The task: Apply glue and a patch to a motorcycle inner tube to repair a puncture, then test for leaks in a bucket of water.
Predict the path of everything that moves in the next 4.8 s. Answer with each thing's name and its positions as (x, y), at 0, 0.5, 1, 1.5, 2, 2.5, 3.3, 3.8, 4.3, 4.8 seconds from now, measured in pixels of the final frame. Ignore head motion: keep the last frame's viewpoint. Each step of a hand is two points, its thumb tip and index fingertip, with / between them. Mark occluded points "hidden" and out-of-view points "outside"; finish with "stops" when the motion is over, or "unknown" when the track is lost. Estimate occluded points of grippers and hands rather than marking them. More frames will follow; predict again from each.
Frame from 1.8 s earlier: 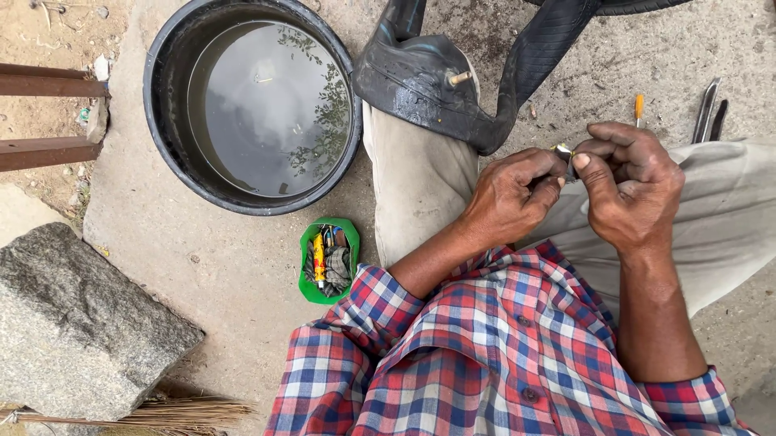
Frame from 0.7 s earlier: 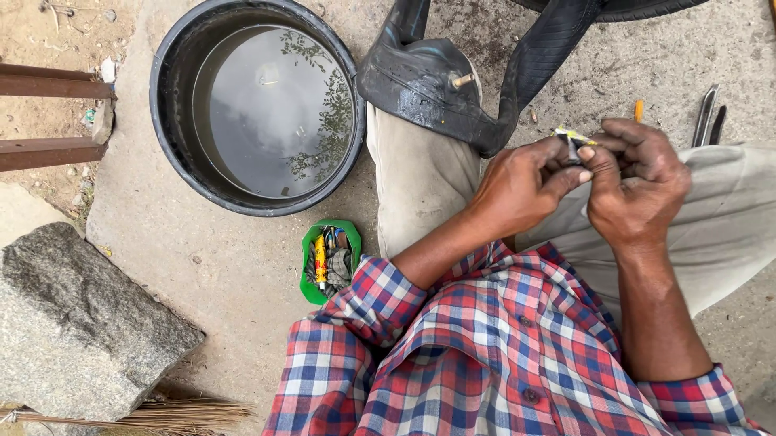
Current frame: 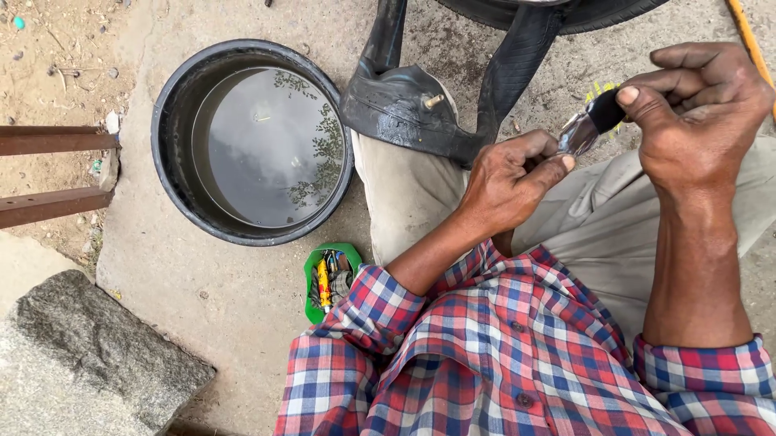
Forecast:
black tire patch with yellow-printed film: (607, 109) (591, 125) (578, 137) (444, 180) (449, 198) (438, 241) (445, 199) (520, 166) (509, 184) (452, 160)
silver foil patch backing: (577, 134) (227, 248) (154, 251) stops
black rubber inner tube: (407, 111) (407, 111) (407, 111) (407, 111) (407, 111) (407, 111) (407, 111) (407, 111) (420, 141) (412, 125)
left hand: (571, 161)/(554, 172) (234, 264)/(238, 267) (203, 245)/(198, 237) (425, 202)/(431, 187) (392, 202)/(404, 177) (423, 227)/(435, 204) (420, 204)/(413, 175) (362, 157)/(342, 136) (365, 146)/(349, 130) (367, 147)/(353, 134)

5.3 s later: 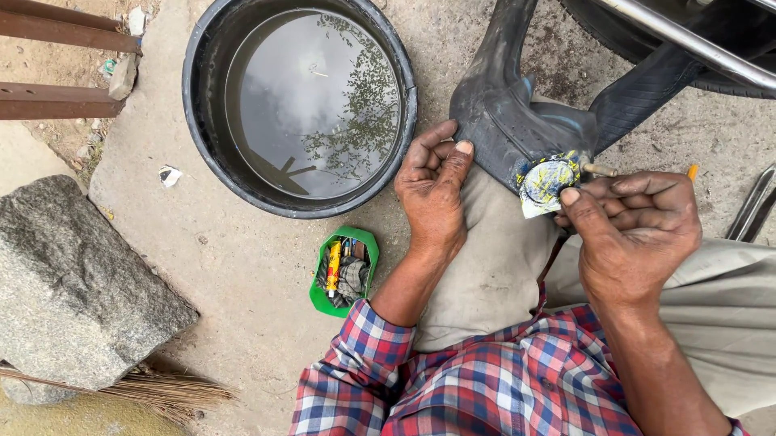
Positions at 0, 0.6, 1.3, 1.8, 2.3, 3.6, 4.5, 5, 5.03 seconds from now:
black tire patch with yellow-printed film: (549, 183) (544, 180) (545, 179) (536, 169) (527, 167) (520, 170) (522, 166) (517, 162) (513, 162)
black rubber inner tube: (524, 137) (522, 132) (528, 135) (522, 137) (509, 143) (498, 153) (503, 158) (483, 156) (481, 155)
left hand: (467, 149)/(454, 125) (467, 148)/(457, 125) (536, 177)/(450, 115) (522, 164)/(445, 105) (484, 145)/(457, 116) (475, 142)/(469, 123) (471, 141)/(470, 122) (537, 216)/(470, 127) (536, 216)/(469, 127)
right hand: (579, 191)/(616, 192) (576, 186)/(612, 189) (585, 177)/(646, 157) (535, 151)/(577, 91) (517, 197)/(558, 91) (519, 187)/(566, 105) (509, 201)/(562, 88) (497, 187)/(516, 83) (498, 185)/(517, 82)

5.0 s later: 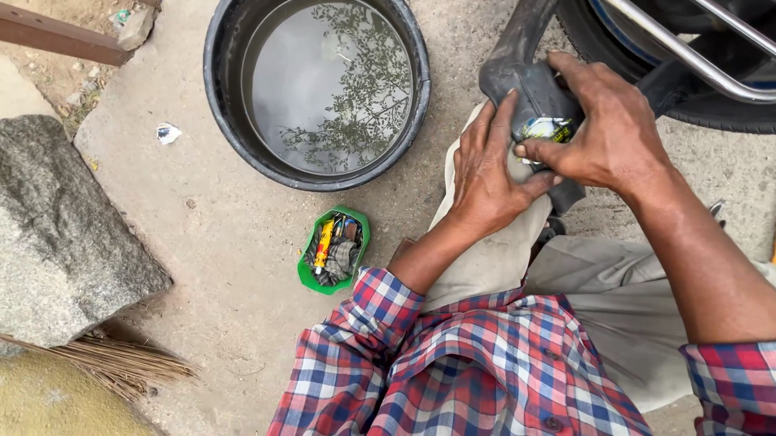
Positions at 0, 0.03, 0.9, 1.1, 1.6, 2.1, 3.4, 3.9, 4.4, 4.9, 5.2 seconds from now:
black tire patch with yellow-printed film: (546, 132) (542, 132) (547, 139) (544, 138) (542, 137) (544, 132) (542, 110) (545, 109) (549, 112) (546, 121) (548, 119)
black rubber inner tube: (533, 103) (531, 102) (538, 108) (539, 106) (542, 107) (546, 101) (549, 88) (559, 85) (557, 86) (551, 95) (547, 89)
left hand: (556, 185)/(509, 94) (555, 186)/(508, 93) (554, 180)/(504, 90) (554, 183)/(504, 92) (546, 182)/(505, 89) (548, 177)/(504, 82) (552, 126)/(509, 53) (554, 134)/(526, 55) (551, 107)/(518, 49) (543, 163)/(521, 75) (537, 165)/(516, 75)
right hand: (524, 155)/(556, 58) (524, 153)/(556, 57) (541, 119)/(573, 66) (548, 125)/(599, 72) (535, 159)/(599, 70) (546, 142)/(595, 86) (556, 146)/(601, 84) (561, 144)/(607, 82) (563, 142)/(608, 76) (548, 145)/(584, 61) (533, 137)/(575, 56)

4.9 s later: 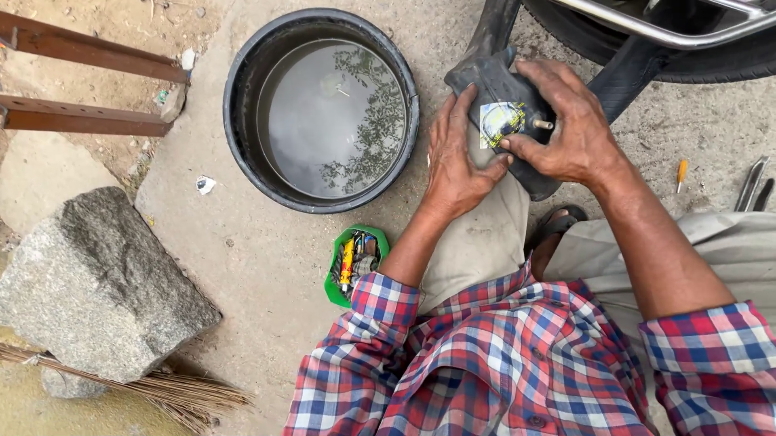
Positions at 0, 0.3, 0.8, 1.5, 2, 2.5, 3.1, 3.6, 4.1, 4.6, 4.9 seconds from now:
right hand: (507, 145)/(521, 65) (493, 139)/(515, 62) (495, 133)/(516, 50) (491, 121)/(517, 49) (517, 136)/(527, 75) (512, 143)/(514, 66) (527, 140)/(525, 71) (527, 118)/(528, 54) (525, 114)/(529, 48) (516, 111)/(524, 41) (525, 130)/(532, 57)

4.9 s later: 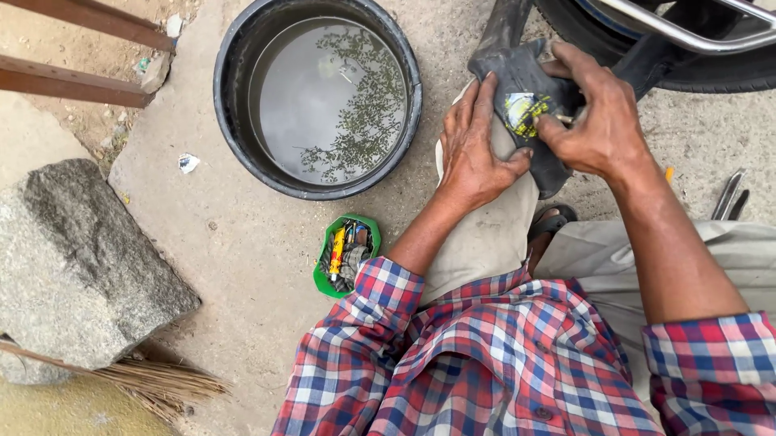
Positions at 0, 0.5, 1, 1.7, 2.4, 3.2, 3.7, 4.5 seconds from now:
black tire patch with yellow-printed film: (525, 114) (519, 119) (524, 118) (542, 117) (527, 114) (527, 124) stops
right hand: (545, 124)/(558, 46) (536, 115)/(551, 34) (518, 124)/(541, 32) (542, 141)/(561, 48) (526, 130)/(549, 35) (548, 116)/(576, 24) (558, 127)/(584, 52) (555, 135)/(576, 65)

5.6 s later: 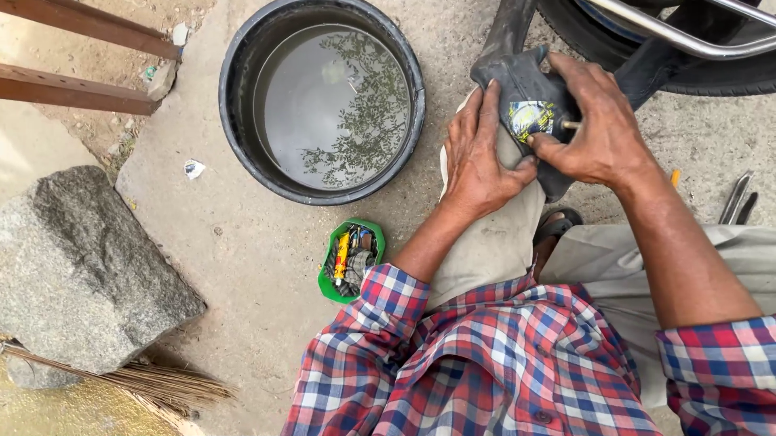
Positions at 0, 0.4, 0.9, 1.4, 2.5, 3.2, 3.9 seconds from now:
black tire patch with yellow-printed film: (530, 120) (537, 120) (533, 117) (531, 120) (610, 151) (611, 179) (612, 197)
black rubber inner tube: (524, 90) (530, 90) (526, 86) (528, 87) (622, 175) (617, 228) (619, 224)
small orange-handled valve tool: (674, 178) (674, 178) (674, 178) (674, 178) (674, 178) (674, 178) (730, 182)
left hand: (528, 166)/(491, 82) (534, 164)/(496, 81) (530, 165)/(491, 81) (536, 162)/(492, 79) (564, 181)/(530, 116) (615, 213)/(616, 191) (616, 219)/(610, 203)
right hand: (537, 142)/(553, 55) (540, 143)/(552, 53) (531, 130)/(553, 41) (544, 106)/(563, 34) (650, 228)/(660, 209) outside outside

